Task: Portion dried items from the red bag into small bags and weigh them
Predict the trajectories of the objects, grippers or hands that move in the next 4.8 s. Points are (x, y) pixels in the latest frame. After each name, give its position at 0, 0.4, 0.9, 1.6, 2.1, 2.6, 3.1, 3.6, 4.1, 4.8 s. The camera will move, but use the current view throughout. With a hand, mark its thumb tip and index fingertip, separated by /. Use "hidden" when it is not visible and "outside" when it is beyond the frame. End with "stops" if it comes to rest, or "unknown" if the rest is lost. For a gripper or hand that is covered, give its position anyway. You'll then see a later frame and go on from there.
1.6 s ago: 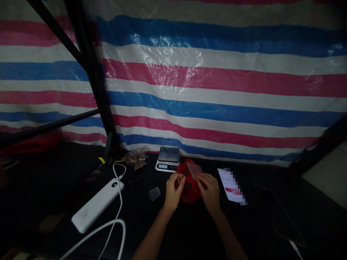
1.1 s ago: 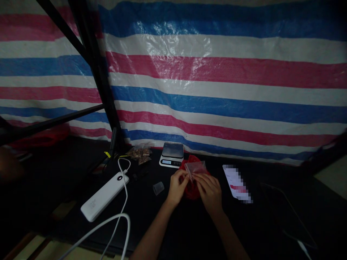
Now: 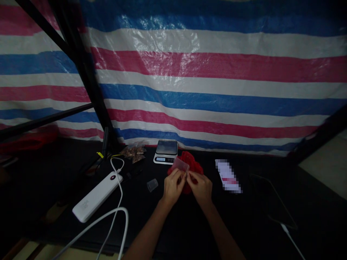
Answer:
red plastic bag of dried items: (188, 169) (188, 169) (188, 169) (188, 169) (188, 169) (188, 169) (188, 168) (190, 173) (188, 177) (181, 190)
small clear zip bag: (180, 166) (177, 166) (182, 181) (166, 187) (143, 181) (137, 185) (137, 185) (137, 185) (137, 185) (143, 184)
small clear plastic scoop cup: (152, 185) (152, 185) (152, 185) (152, 187) (151, 188) (192, 171) (195, 163) (193, 167) (190, 171) (192, 171)
left hand: (185, 175)/(187, 179) (182, 176)/(178, 172) (188, 189)/(189, 171) (172, 198)/(168, 176) (146, 186)/(143, 170) (179, 195)/(184, 180) (175, 176)/(177, 165) (181, 179)/(185, 166) (176, 178)/(177, 164) (147, 194)/(147, 169)
right hand: (189, 175)/(186, 173) (186, 176)/(183, 174) (185, 176)/(183, 172) (169, 181)/(168, 179) (151, 193)/(146, 185) (191, 175)/(189, 169) (198, 164)/(193, 162) (195, 171)/(190, 169) (192, 174)/(189, 169) (194, 177)/(191, 168)

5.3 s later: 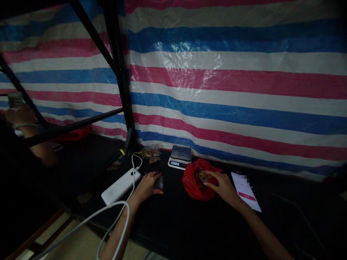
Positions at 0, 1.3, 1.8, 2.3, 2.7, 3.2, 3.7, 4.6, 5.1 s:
small clear zip bag: (158, 183) (151, 185) (151, 185) (151, 185) (151, 185) (160, 181) (160, 188) (161, 189) (165, 174)
small clear plastic scoop cup: (204, 176) (201, 167) (200, 168) (195, 155) (195, 160) (204, 175) (199, 169) (197, 171) (192, 171)
left hand: (161, 193)/(162, 173) (194, 179)/(192, 167) (195, 181)/(194, 170) (173, 150)/(171, 150) (174, 156)/(172, 154) (163, 192)/(163, 172) (165, 201)/(167, 181) (166, 202)/(167, 183) (169, 180)/(169, 169)
right hand: (206, 182)/(203, 173) (199, 171)/(200, 165) (199, 172)/(200, 166) (194, 157)/(196, 156) (192, 161)/(193, 161) (204, 176)/(203, 175) (199, 170)/(200, 170) (196, 176)/(196, 171) (192, 175)/(190, 171)

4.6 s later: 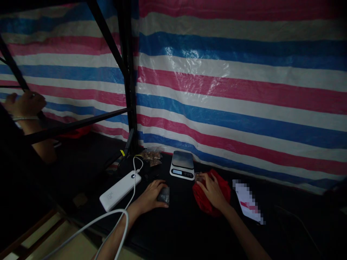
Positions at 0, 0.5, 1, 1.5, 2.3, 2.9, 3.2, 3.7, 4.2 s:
small clear zip bag: (164, 195) (168, 179) (163, 174) (168, 177) (186, 167) (187, 157) (187, 158) (183, 159) (183, 159)
small clear plastic scoop cup: (200, 178) (194, 177) (191, 175) (200, 171) (194, 161) (207, 159) (218, 185) hidden hidden
left hand: (167, 208)/(168, 188) (172, 185)/(172, 173) (167, 178)/(166, 167) (171, 179)/(171, 170) (189, 169)/(188, 161) (191, 160)/(189, 152) (192, 159)/(189, 150) (207, 198)/(193, 199) (206, 190)/(204, 182)
right hand: (199, 182)/(199, 178) (194, 181)/(193, 176) (191, 178)/(192, 176) (200, 176)/(199, 169) (195, 165)/(192, 159) (207, 165)/(203, 157) (222, 188)/(216, 183) (218, 181)/(211, 179) (217, 193)/(210, 189)

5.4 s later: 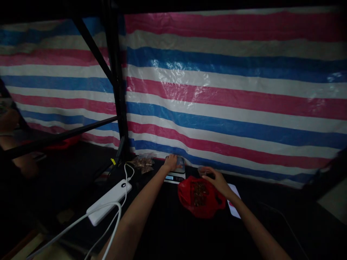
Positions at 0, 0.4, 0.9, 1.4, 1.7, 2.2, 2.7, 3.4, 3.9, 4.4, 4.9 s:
small clear plastic scoop cup: (203, 171) (198, 162) (189, 157) (203, 177) hidden hidden hidden (212, 185) (204, 168) (194, 160) (189, 157)
left hand: (182, 166)/(179, 157) (186, 164)/(183, 155) (188, 166)/(189, 162) (184, 163)/(182, 155) (187, 168)/(183, 165) (201, 209)/(193, 206) (199, 197)/(201, 191) (194, 197)/(192, 191) (181, 166)/(179, 154) (185, 165)/(184, 158) (187, 164)/(185, 158)
right hand: (203, 176)/(202, 168) (198, 166)/(196, 158) (192, 157)/(186, 155) (207, 176)/(202, 173) (207, 180)/(203, 181) (204, 190)/(197, 188) (210, 198)/(203, 192) (210, 189)/(208, 180) (204, 172)/(201, 164) (194, 162)/(192, 156) (191, 156)/(186, 154)

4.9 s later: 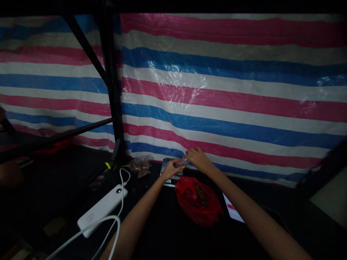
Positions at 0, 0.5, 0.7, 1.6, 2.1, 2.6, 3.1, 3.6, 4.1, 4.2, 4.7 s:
red plastic bag of dried items: (198, 200) (198, 200) (198, 200) (204, 201) (202, 195) stops
small clear zip bag: (179, 164) (177, 165) (172, 167) (172, 167) (172, 167) (172, 167) (176, 166) (180, 164) (179, 166) (177, 165) (173, 163)
small clear plastic scoop cup: (187, 160) (201, 189) hidden hidden (212, 197) (213, 191) (207, 179) (194, 163) (186, 162) (185, 163) (205, 177)
left hand: (184, 167)/(183, 161) (179, 169)/(178, 159) (186, 184)/(179, 186) (194, 203)/(197, 201) (194, 196)/(198, 191) (185, 193)/(185, 186) (181, 172)/(177, 160) (183, 168)/(180, 160) (184, 171)/(183, 163) (184, 171)/(182, 163) (178, 166)/(176, 161)
right hand: (189, 158)/(184, 156) (202, 187)/(199, 186) (207, 187)/(202, 187) (213, 205)/(205, 201) (213, 204)/(206, 195) (214, 197)/(210, 187) (207, 185)/(204, 175) (195, 166)/(192, 160) (188, 162)/(184, 159) (187, 162)/(182, 160) (208, 180)/(201, 177)

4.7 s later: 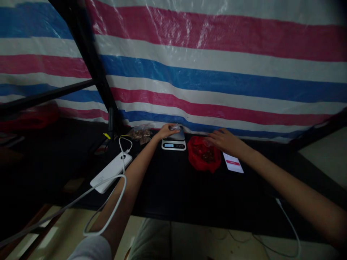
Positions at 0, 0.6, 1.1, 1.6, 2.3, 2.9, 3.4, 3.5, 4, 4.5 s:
small clear plastic scoop cup: (209, 141) hidden hidden (214, 159) (213, 152) (198, 136) (185, 123) (184, 124) (191, 123) (214, 153)
left hand: (180, 133)/(178, 128) (201, 160)/(193, 170) (202, 164)/(203, 164) (204, 164)/(204, 162) (180, 163)/(183, 163) (177, 135)/(176, 129) (180, 133)/(179, 126) (180, 133)/(179, 126) (180, 133)/(179, 125) (186, 135)/(184, 131)
right hand: (212, 143)/(204, 141) (208, 152)/(204, 153) (212, 160)/(208, 158) (212, 162)/(207, 157) (215, 156)/(212, 149) (200, 140)/(198, 133) (187, 125)/(184, 119) (186, 125)/(182, 120) (196, 125)/(188, 122) (216, 153)/(212, 152)

